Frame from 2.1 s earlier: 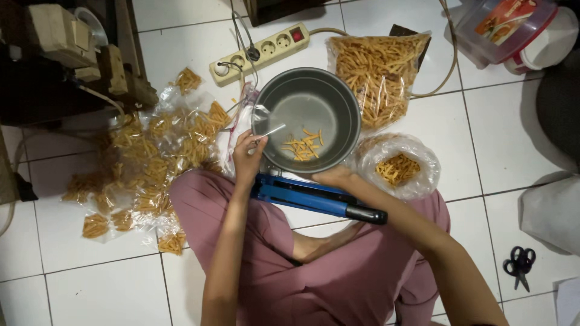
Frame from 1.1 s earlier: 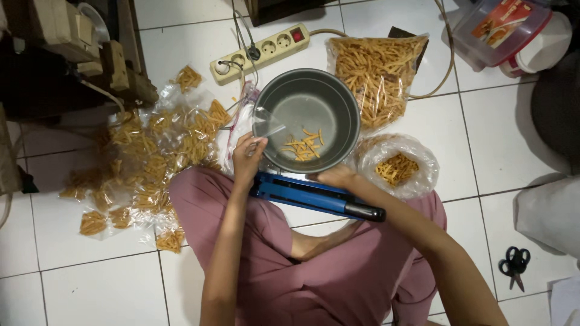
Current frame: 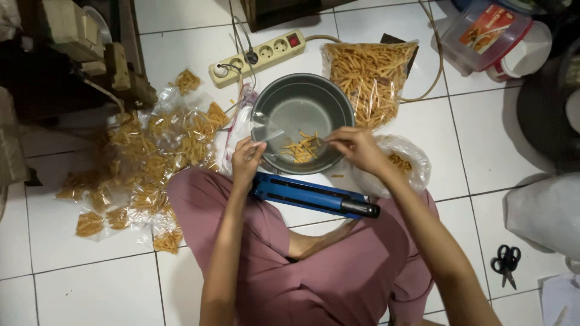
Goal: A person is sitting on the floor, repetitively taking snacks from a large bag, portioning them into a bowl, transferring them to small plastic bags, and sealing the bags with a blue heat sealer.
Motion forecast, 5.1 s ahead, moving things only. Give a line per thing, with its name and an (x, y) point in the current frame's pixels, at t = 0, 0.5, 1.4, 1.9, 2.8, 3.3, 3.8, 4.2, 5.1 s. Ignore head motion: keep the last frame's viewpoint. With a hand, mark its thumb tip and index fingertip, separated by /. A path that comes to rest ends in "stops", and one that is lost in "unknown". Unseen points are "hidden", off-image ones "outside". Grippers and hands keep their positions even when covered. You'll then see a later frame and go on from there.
small clear plastic bag: (265, 129) (263, 134) (276, 147) (294, 137) (299, 151) (301, 150) (304, 149) (306, 148) (307, 153)
left hand: (266, 144)/(261, 143) (263, 146)/(261, 145) (267, 154)/(266, 147) (297, 153)/(295, 138) (289, 145)/(265, 140) (295, 144)/(296, 142) (293, 147)/(293, 138) (293, 148)/(295, 142) (304, 155)/(305, 150)
right hand: (329, 147)/(325, 145) (349, 230)/(352, 237) (391, 163)/(380, 170) (306, 151)/(315, 123) (306, 150)/(329, 114) (305, 154)/(314, 119) (316, 146)/(310, 134) (316, 144)/(315, 137) (311, 153)/(312, 130)

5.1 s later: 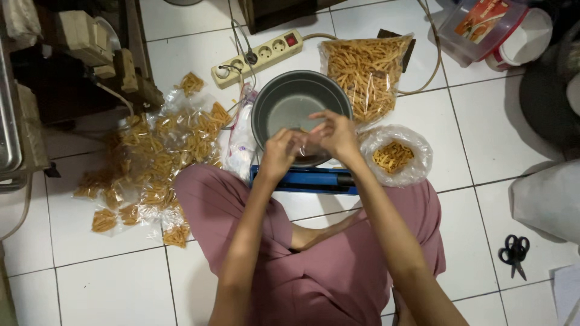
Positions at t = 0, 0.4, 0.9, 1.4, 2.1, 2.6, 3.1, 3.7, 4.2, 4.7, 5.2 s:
small clear plastic bag: (305, 141) (297, 140) (294, 136) (292, 137) (273, 137) (281, 134) (292, 132) (291, 125) (293, 126) (295, 128) (274, 125)
bunch of yellow snack sticks: (304, 145) (304, 145) (304, 145) (304, 145) (304, 145) (310, 128) (318, 96) (298, 104) (297, 104) (299, 113) (271, 120)
left hand: (303, 145)/(303, 139) (293, 147)/(292, 136) (294, 145)/(292, 136) (299, 148)/(297, 123) (284, 138)/(279, 135) (284, 141)/(279, 134) (297, 141)/(289, 136) (307, 133)/(295, 130) (308, 133)/(298, 129) (305, 134)/(297, 128) (288, 121)/(276, 120)
right hand: (309, 141)/(309, 119) (299, 144)/(303, 137) (304, 134)/(307, 125) (292, 140)/(289, 142) (300, 145)/(300, 133) (315, 130)/(314, 127) (323, 97)/(326, 84) (303, 108)/(302, 98) (307, 111)/(303, 106) (303, 121)/(301, 120) (307, 106)/(305, 100)

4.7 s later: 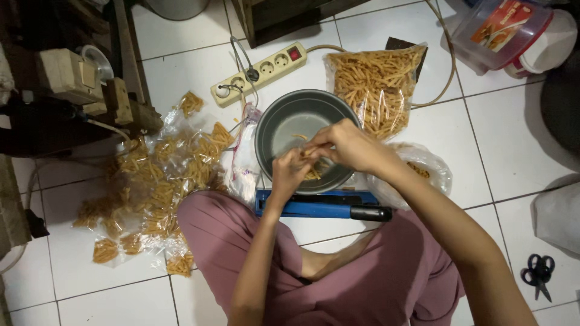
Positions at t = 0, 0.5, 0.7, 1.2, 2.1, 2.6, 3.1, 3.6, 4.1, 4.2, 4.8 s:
small clear plastic bag: (302, 156) (279, 154) (276, 155) (280, 155) (285, 158) (288, 156) (288, 160) (296, 158) (283, 158) (284, 158) (293, 157)
bunch of yellow snack sticks: (307, 152) (277, 152) (273, 154) (277, 155) (283, 158) (286, 159) (286, 160) (295, 159) (280, 159) (281, 159) (290, 159)
left hand: (312, 162)/(304, 156) (294, 149)/(282, 149) (289, 151)/(281, 148) (288, 153)/(282, 150) (298, 153)/(290, 151) (299, 157)/(294, 153) (299, 159)/(294, 155) (307, 163)/(303, 155) (296, 156)/(287, 150) (298, 158)/(289, 151) (305, 160)/(297, 153)
right hand: (312, 157)/(309, 155) (315, 134)/(312, 128) (297, 163)/(288, 138) (310, 150)/(310, 149) (320, 139)/(320, 135) (321, 158)/(321, 153) (320, 159)/(318, 156) (309, 148)/(310, 146) (312, 154)/(311, 149) (311, 161)/(310, 154) (311, 142)/(308, 142)

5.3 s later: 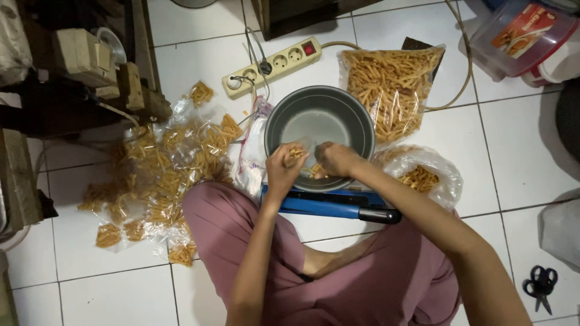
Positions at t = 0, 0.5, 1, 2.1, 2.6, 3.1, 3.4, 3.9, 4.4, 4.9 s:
small clear plastic bag: (298, 151) (299, 152) (308, 157) (305, 153) (290, 152) (299, 158) (299, 156) (311, 159) (306, 153) (302, 151)
bunch of yellow snack sticks: (295, 153) (297, 155) (307, 158) (303, 155) (289, 152) (298, 159) (298, 157) (311, 160) (305, 155) (302, 151)
left hand: (308, 155)/(300, 150) (308, 154)/(303, 147) (321, 163)/(315, 155) (316, 161)/(307, 153) (306, 160)/(297, 146) (307, 166)/(304, 150) (305, 164)/(303, 149) (314, 164)/(314, 151) (318, 160)/(307, 150) (315, 157)/(304, 142)
right hand: (314, 179)/(320, 163) (324, 167)/(327, 160) (329, 137)/(329, 124) (316, 148)/(311, 144) (312, 170)/(313, 163) (340, 149)/(338, 131) (346, 158)/(339, 144) (331, 155)/(326, 150) (315, 151)/(314, 142) (313, 142)/(319, 135)

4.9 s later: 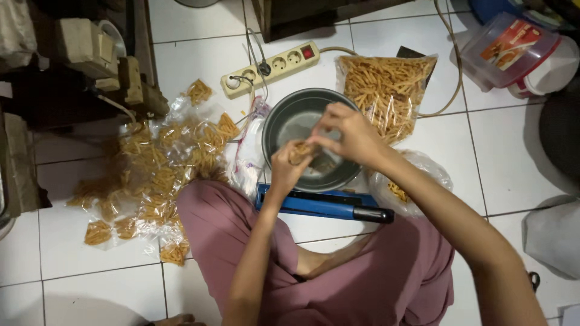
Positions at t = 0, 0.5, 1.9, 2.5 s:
small clear plastic bag: (302, 150) (289, 149) (308, 158) (324, 170)
bunch of yellow snack sticks: (301, 151) (288, 149) (307, 160) (324, 172)
left hand: (313, 157)/(304, 142) (302, 152)/(290, 144) (319, 164)/(313, 149) (324, 189)/(318, 155)
right hand: (313, 141)/(319, 135) (330, 166)/(327, 160) (318, 159)/(315, 156) (340, 161)/(337, 160)

